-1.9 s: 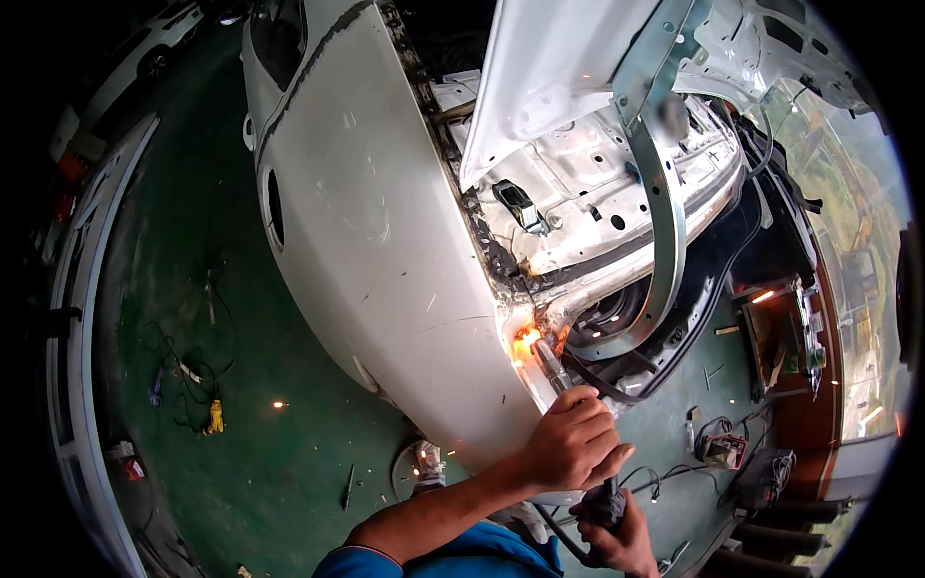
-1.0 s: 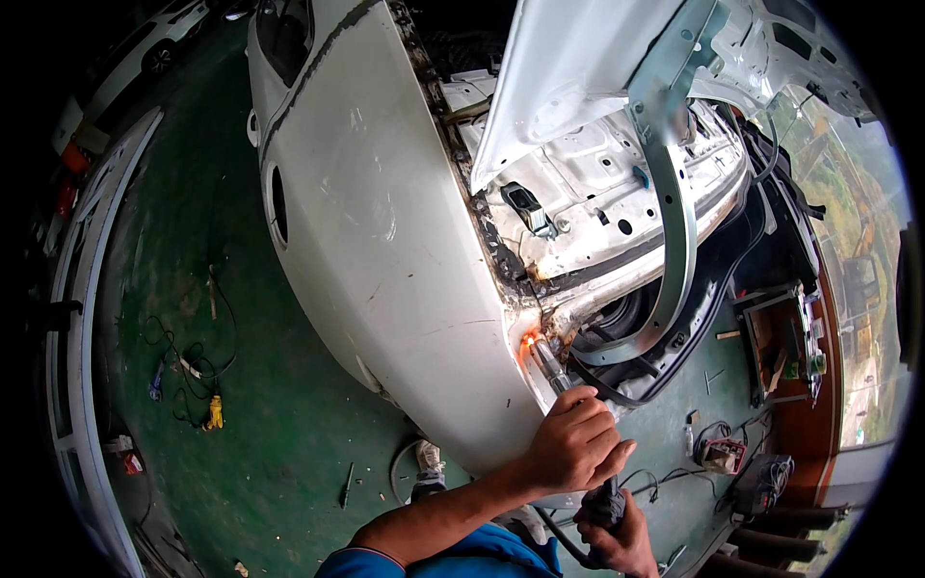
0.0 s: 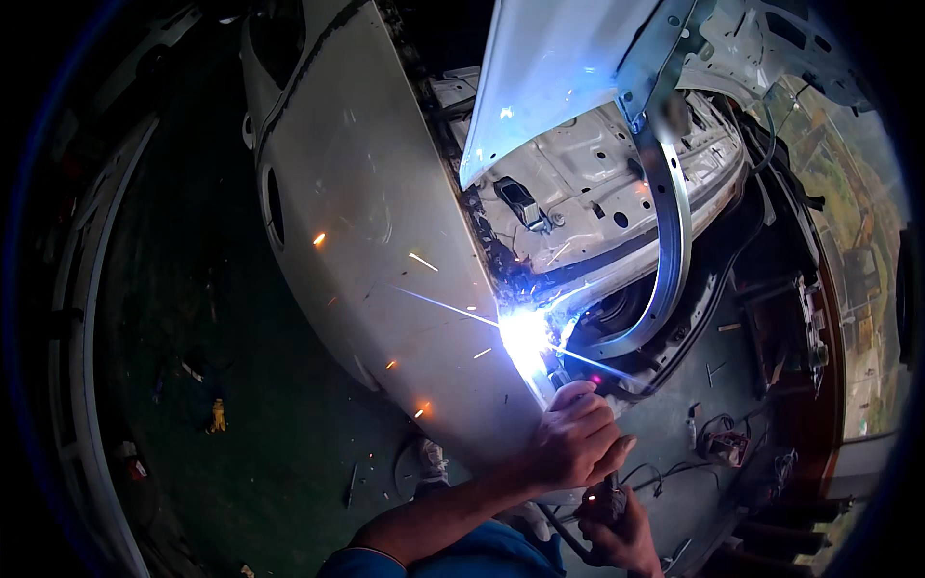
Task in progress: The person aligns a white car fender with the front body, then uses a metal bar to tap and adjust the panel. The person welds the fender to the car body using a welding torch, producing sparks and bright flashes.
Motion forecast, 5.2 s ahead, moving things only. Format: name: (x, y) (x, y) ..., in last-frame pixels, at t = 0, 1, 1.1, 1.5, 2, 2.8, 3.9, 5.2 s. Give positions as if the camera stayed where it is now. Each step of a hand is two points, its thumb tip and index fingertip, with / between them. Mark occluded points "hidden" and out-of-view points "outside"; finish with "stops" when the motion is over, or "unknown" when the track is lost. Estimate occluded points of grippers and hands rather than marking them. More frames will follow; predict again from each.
left hand: (623, 438)/(612, 440) (630, 445)/(615, 444) (630, 442)/(615, 441) (629, 437)/(613, 439) (627, 434)/(611, 439) (633, 470)/(624, 450) (632, 460)/(618, 456) (633, 445)/(616, 447)

